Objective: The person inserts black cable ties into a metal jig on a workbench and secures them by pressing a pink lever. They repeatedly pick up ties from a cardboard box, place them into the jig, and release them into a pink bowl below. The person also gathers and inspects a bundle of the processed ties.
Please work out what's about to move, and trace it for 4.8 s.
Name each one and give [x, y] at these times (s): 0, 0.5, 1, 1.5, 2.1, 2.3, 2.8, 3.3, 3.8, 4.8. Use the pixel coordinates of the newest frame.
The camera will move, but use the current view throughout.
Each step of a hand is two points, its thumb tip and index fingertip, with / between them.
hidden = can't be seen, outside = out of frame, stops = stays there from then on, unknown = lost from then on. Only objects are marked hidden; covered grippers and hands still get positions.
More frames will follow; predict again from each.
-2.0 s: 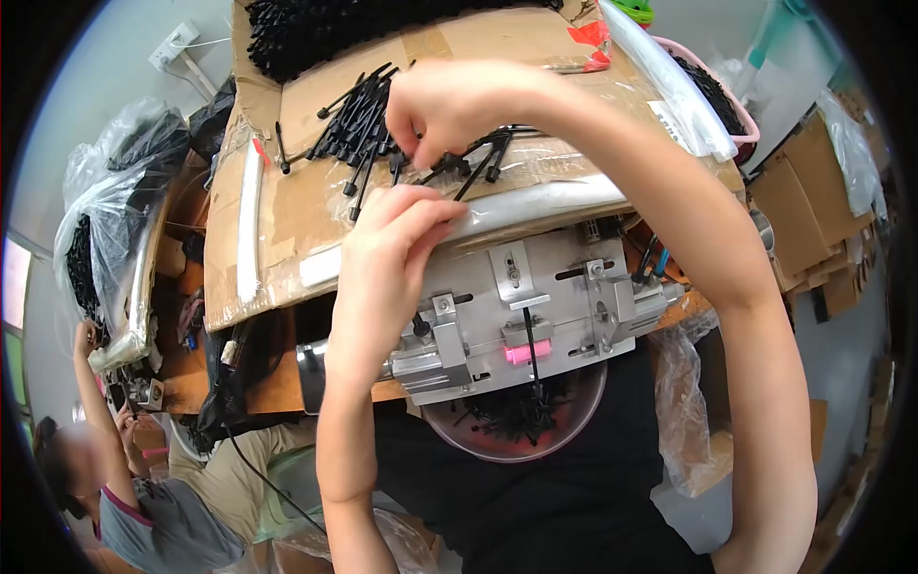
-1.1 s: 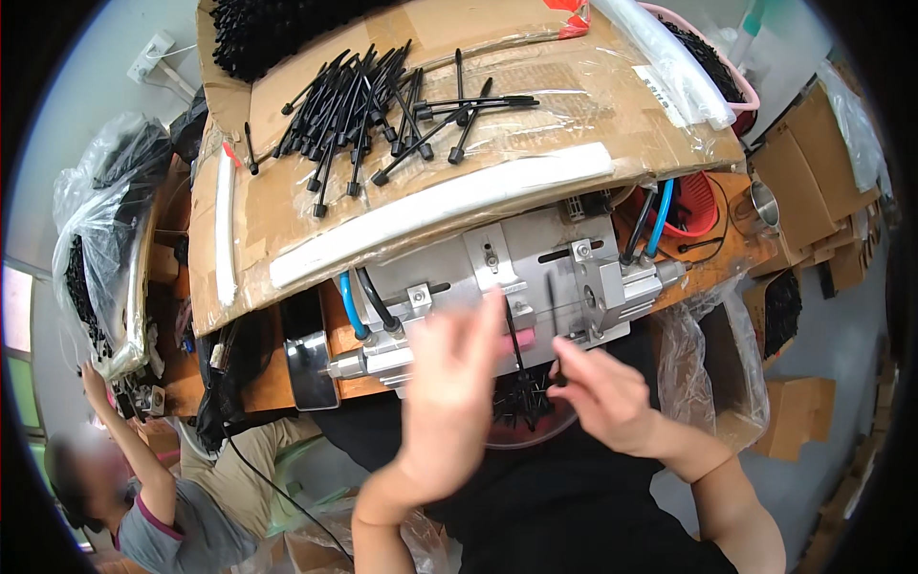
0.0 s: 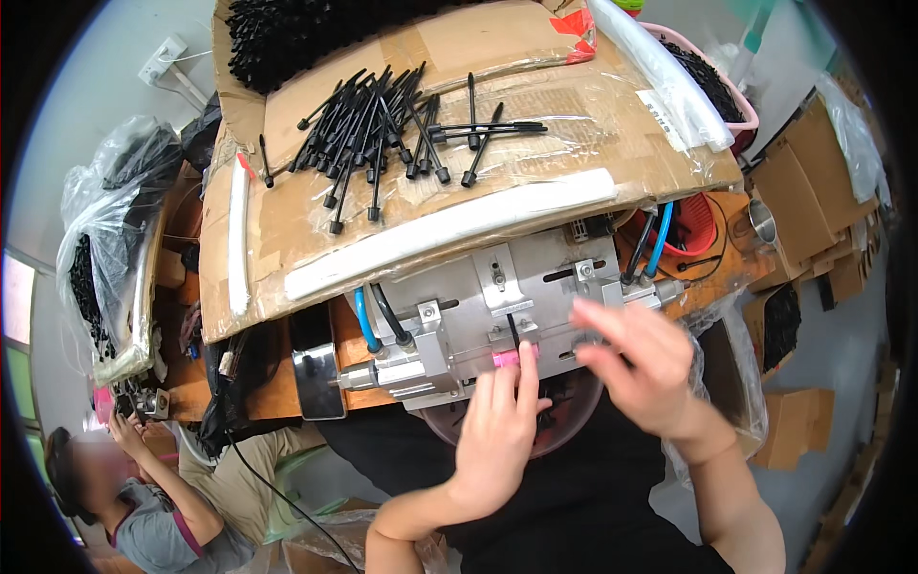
black cable tie: [377, 179] [423, 178] [526, 329] hidden hidden hidden hidden hidden hidden hidden
black cable tie: [488, 126] [471, 92] [669, 156] [521, 344] hidden hidden hidden hidden hidden hidden
black cable tie: hidden hidden [391, 166] [384, 164] [521, 334] [521, 327] hidden hidden hidden hidden
black cable tie: [491, 132] [491, 132] [491, 132] [491, 132] [454, 130] [482, 104] [527, 349] [524, 338] hidden hidden
black cable tie: hidden hidden hidden hidden hidden [436, 132] [441, 151] [448, 174] [513, 335] hidden
black cable tie: [482, 145] [482, 145] [482, 145] [482, 145] [482, 145] [482, 145] [482, 145] [482, 145] [471, 141] [526, 336]
black cable tie: hidden hidden hidden hidden hidden hidden hidden [428, 146] [428, 146] [432, 184]
left hand: [524, 396]/[528, 336] [423, 244]/[429, 222] [534, 400]/[531, 345] [397, 206]/[392, 189] [535, 410]/[529, 354] [535, 402]/[531, 344] [422, 163]/[426, 140] [421, 231]/[423, 206] [513, 417]/[517, 359] [422, 268]/[428, 239]
right hand: [573, 351]/[581, 299] [482, 103]/[484, 91] [708, 223]/[690, 191] [530, 409]/[527, 360] [461, 122]/[465, 109] [495, 111]/[477, 87] [542, 407]/[527, 369] [548, 401]/[519, 363] [480, 151]/[471, 134] [541, 404]/[526, 359]

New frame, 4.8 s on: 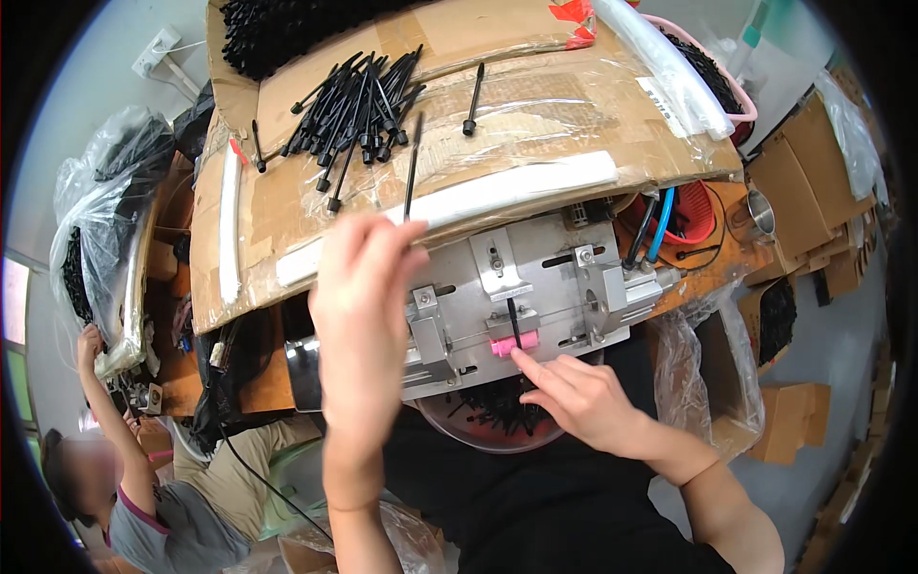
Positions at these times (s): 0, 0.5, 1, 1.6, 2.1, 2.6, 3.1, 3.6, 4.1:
black cable tie: [413, 169] [510, 315] hidden hidden hidden hidden hidden hidden hidden
black cable tie: [475, 99] [464, 104] [509, 335] hidden hidden hidden hidden hidden hidden
black cable tie: [343, 177] [343, 177] [333, 170] [506, 319] [512, 353] hidden hidden hidden hidden
black cable tie: hidden hidden hidden hidden hidden [358, 188] [350, 189] [508, 317] [519, 349]
black cable tie: hidden hidden hidden hidden hidden [435, 91] [412, 92] [669, 35] [532, 331]
left hand: [405, 256]/[410, 226] [529, 389]/[519, 333] [335, 212]/[337, 194] [520, 398]/[516, 343] [383, 285]/[394, 236] [332, 253]/[337, 225] [335, 265]/[337, 215] [523, 394]/[518, 343] [425, 165]/[435, 134]
right hand: [533, 394]/[515, 348] [460, 126]/[460, 110] [515, 397]/[519, 356] [551, 397]/[568, 340] [469, 203]/[448, 180] [473, 132]/[468, 115] [418, 97]/[406, 85] [679, 31]/[639, 16] [527, 394]/[533, 345]

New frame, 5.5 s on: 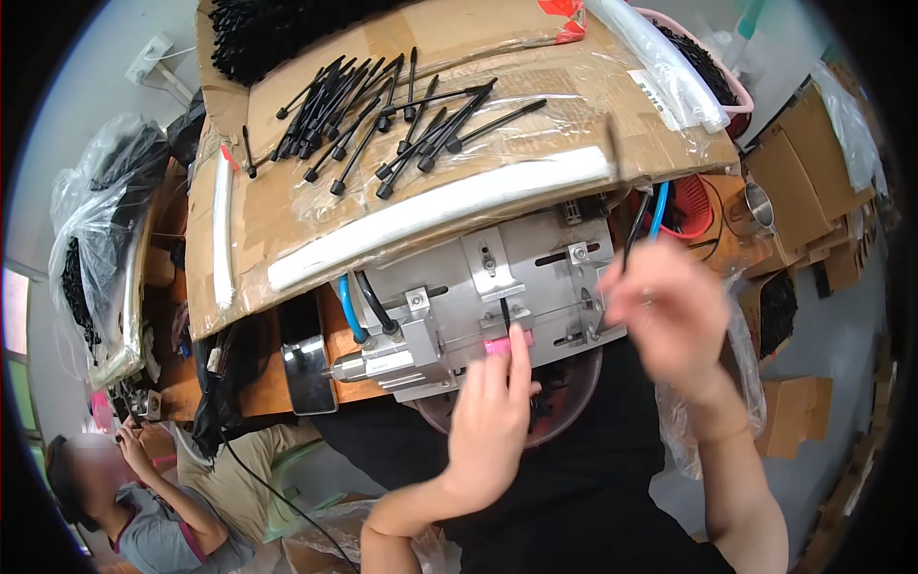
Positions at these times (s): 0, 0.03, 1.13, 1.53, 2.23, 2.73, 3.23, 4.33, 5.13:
black cable tie: [620, 194] [602, 240] hidden hidden hidden hidden hidden hidden hidden
black cable tie: [406, 158] [406, 158] [517, 314] hidden hidden hidden hidden hidden hidden
black cable tie: [496, 125] [496, 125] [544, 91] [522, 326] hidden hidden hidden hidden hidden
black cable tie: hidden hidden [405, 149] [391, 158] [515, 318] [514, 355] hidden hidden hidden
black cable tie: hidden hidden [461, 113] [461, 113] [418, 153] [550, 330] [511, 330] [518, 333] hidden
black cable tie: hidden hidden hidden hidden hidden [436, 102] [408, 152] [424, 229] hidden
black cable tie: hidden hidden [444, 93] [444, 93] [444, 93] [444, 93] [444, 93] [410, 43] [525, 334]
left hand: [516, 376]/[518, 318] [510, 369]/[516, 310] [535, 386]/[528, 334] [390, 178]/[388, 159] [533, 395]/[526, 339] [411, 166]/[417, 132] [373, 211]/[387, 194] [437, 349]/[437, 267] [440, 188]/[458, 154]
right hand: [595, 297]/[607, 266] [575, 347]/[592, 320] [556, 126]/[534, 83] [524, 402]/[527, 353] [429, 143]/[427, 131] [555, 380]/[557, 363] [538, 388]/[522, 352] [422, 78]/[432, 70] [530, 394]/[533, 346]

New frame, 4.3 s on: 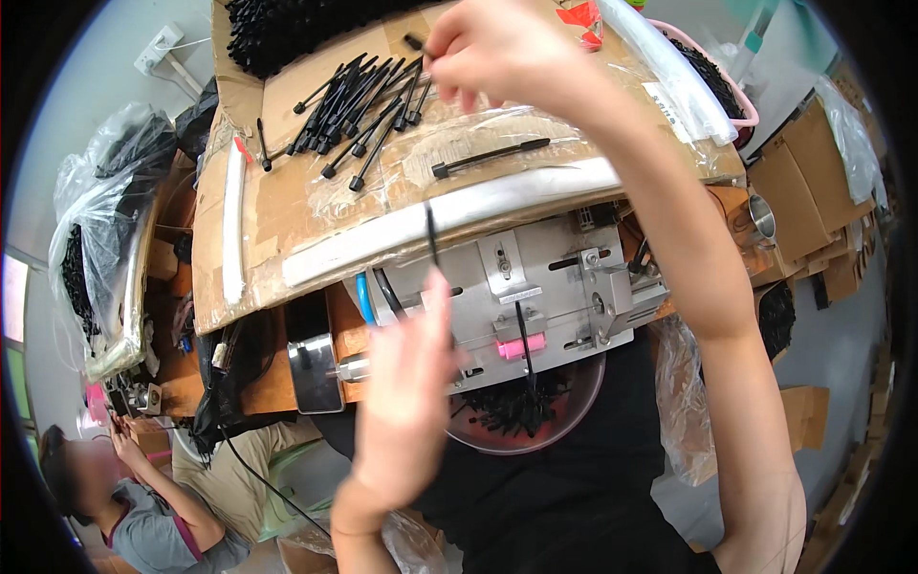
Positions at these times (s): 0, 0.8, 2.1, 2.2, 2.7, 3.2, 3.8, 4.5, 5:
black cable tie: [416, 46] [529, 341] hidden hidden hidden hidden hidden hidden hidden
black cable tie: [262, 143] [262, 143] [262, 143] [272, 144] [334, 149] [515, 321] hidden hidden hidden
black cable tie: hidden hidden hidden hidden [387, 89] [690, 122] [518, 339] hidden hidden
black cable tie: hidden hidden hidden hidden hidden [448, 151] [442, 143] [351, 75] [520, 323]
black cable tie: hidden hidden hidden hidden hidden [523, 132] [523, 132] [589, 64] [651, 8]
left hand: [442, 357]/[446, 276] [446, 195]/[465, 161] [267, 178]/[277, 144] [258, 154]/[263, 125] [326, 212]/[328, 188] [517, 406]/[523, 346] [440, 211]/[450, 167] [308, 89]/[331, 89] [532, 398]/[526, 346]
right hand: [428, 82]/[437, 74] [532, 400]/[537, 353] [382, 90]/[342, 81] [327, 78]/[305, 78] [399, 73]/[395, 70] [750, 186]/[711, 143] [533, 399]/[529, 355] [481, 153]/[443, 151] [714, 15]/outside

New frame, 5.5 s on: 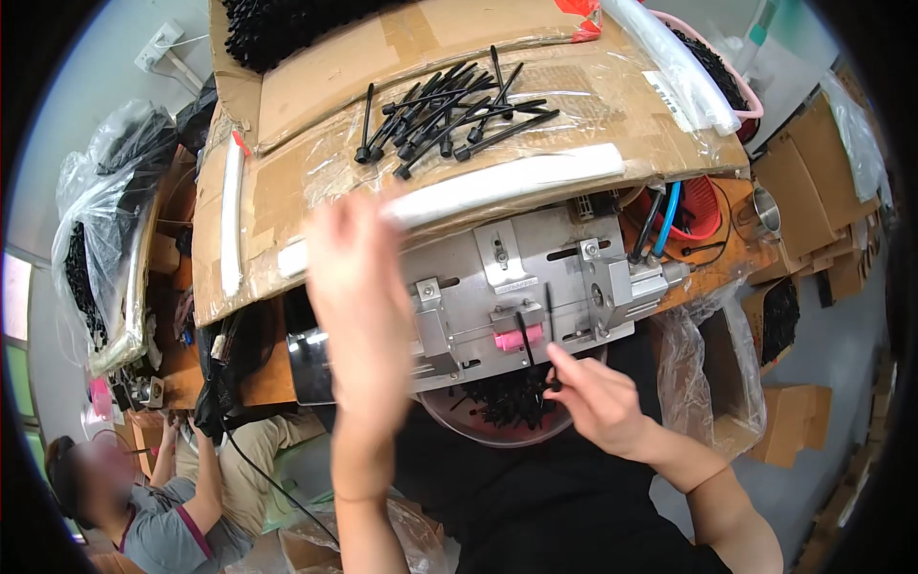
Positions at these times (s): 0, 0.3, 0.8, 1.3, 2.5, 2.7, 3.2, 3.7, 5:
black cable tie: [551, 330] [508, 323] hidden hidden hidden hidden hidden hidden hidden
black cable tie: [366, 123] [334, 123] [510, 318] hidden hidden hidden hidden hidden hidden
black cable tie: [508, 133] [508, 133] [432, 128] hidden hidden hidden hidden hidden hidden
black cable tie: hidden hidden [394, 150] [378, 164] [504, 317] hidden hidden hidden hidden
black cable tie: hidden hidden hidden hidden [341, 133] [341, 133] [312, 116] [417, 281] hidden
black cable tie: hidden hidden hidden hidden hidden hidden [414, 89] [350, 97] [513, 351]
left hand: [386, 243]/[390, 200] [346, 177]/[341, 149] [519, 397]/[519, 343] [386, 181]/[380, 166] [517, 390]/[512, 331] [348, 202]/[357, 163] [272, 126]/[293, 132] [454, 375]/[425, 308] [375, 300]/[388, 264]
right hand: [552, 389]/[552, 342] [523, 393]/[510, 346] [456, 122]/[445, 114] [541, 409]/[543, 365] [563, 373]/[579, 310] [456, 177]/[450, 151] [433, 86]/[440, 83] [351, 97]/[357, 94] [568, 253]/[553, 212]

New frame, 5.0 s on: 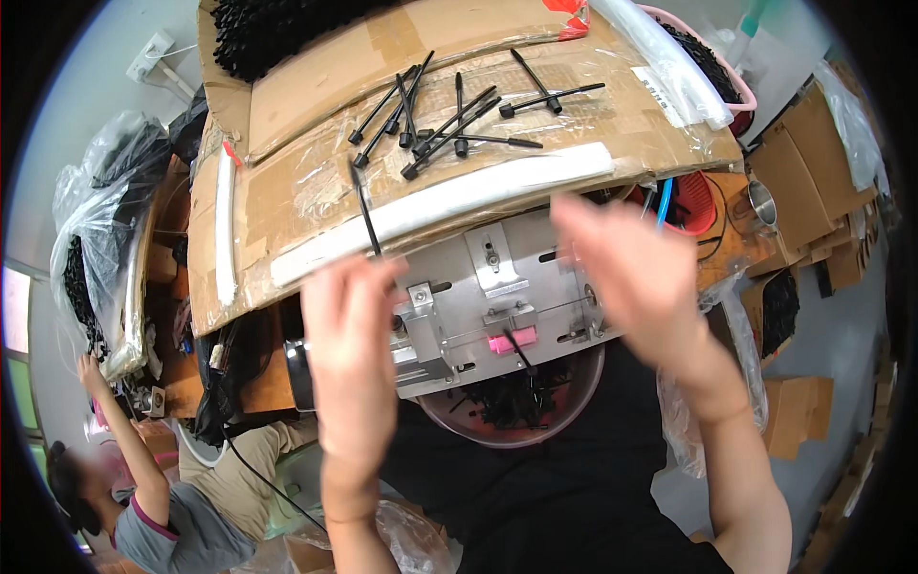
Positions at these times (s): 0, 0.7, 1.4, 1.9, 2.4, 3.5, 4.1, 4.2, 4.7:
black cable tie: [366, 212] [503, 314] hidden hidden hidden hidden hidden hidden hidden
black cable tie: [552, 98] [621, 116] [517, 335] hidden hidden hidden hidden hidden hidden
black cable tie: [452, 136] [452, 136] [456, 227] [510, 313] hidden hidden hidden hidden hidden
black cable tie: hidden hidden [576, 81] [576, 81] [506, 84] [512, 319] [520, 342] [520, 342] hidden
black cable tie: [456, 119] [456, 119] [456, 119] [456, 119] [432, 128] hidden hidden hidden hidden
black cable tie: hidden hidden hidden hidden hidden hidden [383, 196] [429, 260] [508, 315]
black cable tie: [485, 139] [485, 139] [485, 139] [485, 139] [485, 139] [485, 139] [444, 131] [429, 126] [627, 202]
left hand: [380, 297]/[393, 262] [511, 391]/[514, 334] [468, 335]/[472, 260] [528, 389]/[523, 330] [417, 171]/[429, 139] [430, 144]/[422, 116] [390, 282]/[395, 256] [452, 365]/[453, 301] [514, 395]/[517, 334]
right hand: [573, 252]/[559, 211] [635, 201]/[619, 168] [533, 395]/[536, 340] [601, 352]/[610, 298] [541, 102]/[540, 80] [522, 390]/[516, 335] [470, 122]/[475, 124] [450, 117]/[453, 119] [599, 330]/[612, 286]

